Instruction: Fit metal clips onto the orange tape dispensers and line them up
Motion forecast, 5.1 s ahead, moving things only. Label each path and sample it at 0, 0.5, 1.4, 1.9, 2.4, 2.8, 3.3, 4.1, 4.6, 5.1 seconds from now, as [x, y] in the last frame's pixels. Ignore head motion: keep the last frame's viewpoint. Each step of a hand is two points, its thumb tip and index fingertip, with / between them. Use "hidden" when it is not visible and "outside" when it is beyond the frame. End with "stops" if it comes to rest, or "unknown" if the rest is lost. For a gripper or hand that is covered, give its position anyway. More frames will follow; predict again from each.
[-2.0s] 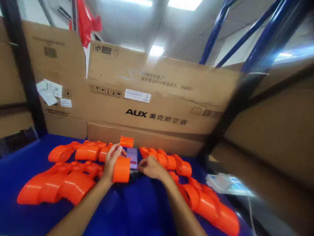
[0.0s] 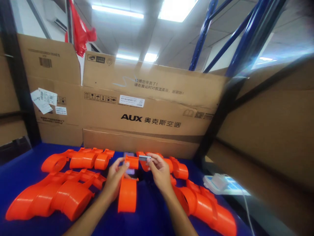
orange tape dispenser: [128, 186] [128, 187] [129, 187] [127, 187] [124, 187] [123, 186] [123, 189] [126, 186] [123, 184] [118, 177]
thin silver metal blade: [145, 158] [145, 158] [144, 158] [144, 159] [144, 160] [143, 160] [144, 161] [133, 155] [129, 154] [124, 151]
left hand: [128, 162]/[128, 158] [129, 162]/[127, 158] [128, 162]/[128, 157] [128, 162]/[130, 159] [127, 161]/[129, 161] [127, 159]/[125, 166] [128, 162]/[131, 162] [128, 161]/[129, 157] [126, 159]/[126, 161] [121, 155]/[116, 163]
right hand: [148, 158]/[147, 155] [147, 159]/[147, 155] [146, 160]/[145, 157] [146, 161]/[145, 157] [146, 161]/[145, 158] [146, 161]/[144, 159] [145, 163]/[144, 159] [145, 161]/[142, 160] [144, 160]/[141, 158] [139, 173]/[136, 166]

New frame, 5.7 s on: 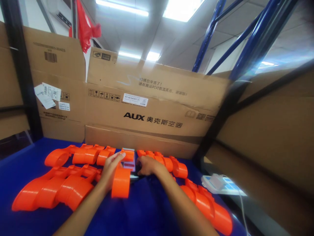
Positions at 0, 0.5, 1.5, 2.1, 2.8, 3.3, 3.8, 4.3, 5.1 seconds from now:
orange tape dispenser: [123, 175] [124, 175] [132, 185] [134, 189] stops
thin silver metal blade: [128, 149] [129, 150] [133, 155] hidden hidden hidden hidden hidden hidden
shiny black metal clip: hidden hidden [143, 157] [140, 161] [135, 160] stops
blue plastic guard piece: hidden hidden hidden hidden hidden hidden [147, 174] [151, 169] [144, 169]
left hand: [127, 153]/[124, 159] [127, 154]/[124, 159] [133, 161]/[133, 157] [137, 165]/[137, 158] [137, 165]/[135, 160] stops
right hand: [141, 175]/[137, 167] [143, 169]/[139, 166] [140, 159]/[144, 150] [145, 165]/[141, 155] [153, 159]/[150, 152] [154, 181]/[146, 174] [153, 173]/[150, 174] [150, 163]/[150, 162] [142, 167]/[144, 169]

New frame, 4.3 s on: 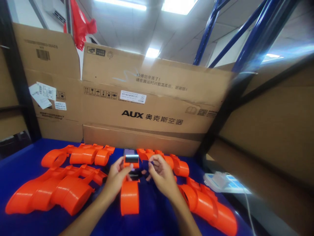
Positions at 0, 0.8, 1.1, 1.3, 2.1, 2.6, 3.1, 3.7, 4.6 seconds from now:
orange tape dispenser: [130, 188] [130, 189] [130, 190] [130, 191] [130, 192] [131, 199] [137, 209] [136, 203] [123, 186]
shiny black metal clip: [132, 159] [132, 159] [134, 160] [134, 160] [134, 161] [138, 165] [145, 176] hidden hidden
blue plastic guard piece: [150, 168] [143, 168] [144, 169] [143, 170] [143, 171] [154, 175] [154, 184] [141, 173] [152, 174]
left hand: [133, 163]/[133, 159] [133, 163]/[132, 159] [134, 164]/[133, 159] [135, 165]/[134, 160] [136, 165]/[135, 160] [139, 170]/[137, 161] [148, 186]/[145, 165] [143, 176]/[144, 165] [121, 153]/[127, 152]
right hand: [148, 161]/[149, 160] [140, 167]/[143, 168] [141, 168]/[144, 174] [141, 169]/[144, 175] [141, 170]/[143, 175] [153, 167]/[152, 161] [157, 178]/[143, 164] [144, 170]/[142, 164] [144, 172]/[149, 175]

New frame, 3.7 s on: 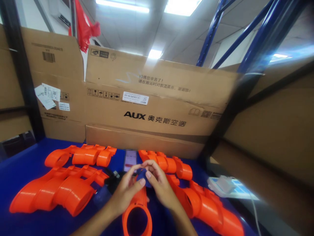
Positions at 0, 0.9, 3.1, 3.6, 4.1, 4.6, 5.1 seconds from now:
orange tape dispenser: [138, 206] [125, 189] [140, 185] [144, 180] [143, 176] [144, 166] [142, 166]
blue plastic guard piece: [143, 176] [154, 177] [148, 166] [147, 171] [148, 171] [143, 172] [141, 171]
left hand: [145, 179]/[146, 167] [123, 155]/[129, 154] [130, 166]/[128, 156] [134, 169]/[130, 156] [132, 173]/[129, 154] [133, 168]/[129, 154] [132, 167]/[127, 157]
right hand: [146, 172]/[144, 166] [146, 174]/[151, 178] [152, 172]/[148, 160] [149, 175]/[145, 164] [150, 176]/[151, 157] [144, 178]/[147, 160] [143, 179]/[145, 160]

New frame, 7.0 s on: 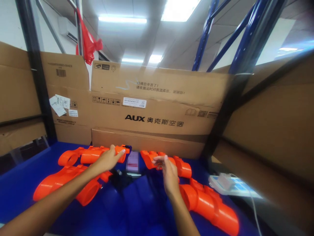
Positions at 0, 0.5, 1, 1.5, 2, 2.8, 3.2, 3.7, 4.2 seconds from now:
orange tape dispenser: [106, 151] [106, 151] [108, 157] [105, 151] [140, 182] [116, 158] [106, 157] [107, 156] [118, 159]
right hand: [166, 155]/[155, 156] [163, 156]/[154, 159] [165, 156]/[156, 159] [164, 157]/[155, 159] [154, 157]/[152, 154] [144, 162]/[143, 158] [143, 172]/[140, 169] [144, 172]/[139, 169] [146, 157]/[149, 159]

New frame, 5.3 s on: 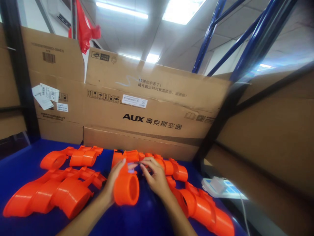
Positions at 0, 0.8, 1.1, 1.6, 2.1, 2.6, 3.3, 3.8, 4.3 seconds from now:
orange tape dispenser: [127, 181] [129, 190] [130, 194] [128, 188] [128, 191] [130, 192] [129, 191] [129, 191] [133, 194]
thin silver metal blade: [138, 163] [149, 161] [147, 162] [143, 158] [139, 159] [136, 160] stops
shiny black metal clip: hidden hidden hidden hidden hidden hidden [142, 176] [149, 165] [145, 166]
left hand: [127, 158]/[133, 163] [131, 165]/[131, 163] [134, 168]/[135, 166] [131, 165]/[131, 165] [133, 167]/[135, 165] [134, 168]/[134, 163] [133, 167]/[133, 163] [133, 167]/[134, 163] [136, 172]/[135, 163]
right hand: [142, 165]/[139, 163] [149, 163]/[147, 162] [146, 164]/[145, 163] [152, 161]/[149, 158] [148, 165]/[143, 160] [146, 167]/[142, 160] [146, 181]/[137, 175] [147, 167]/[147, 158] [146, 169]/[145, 161]

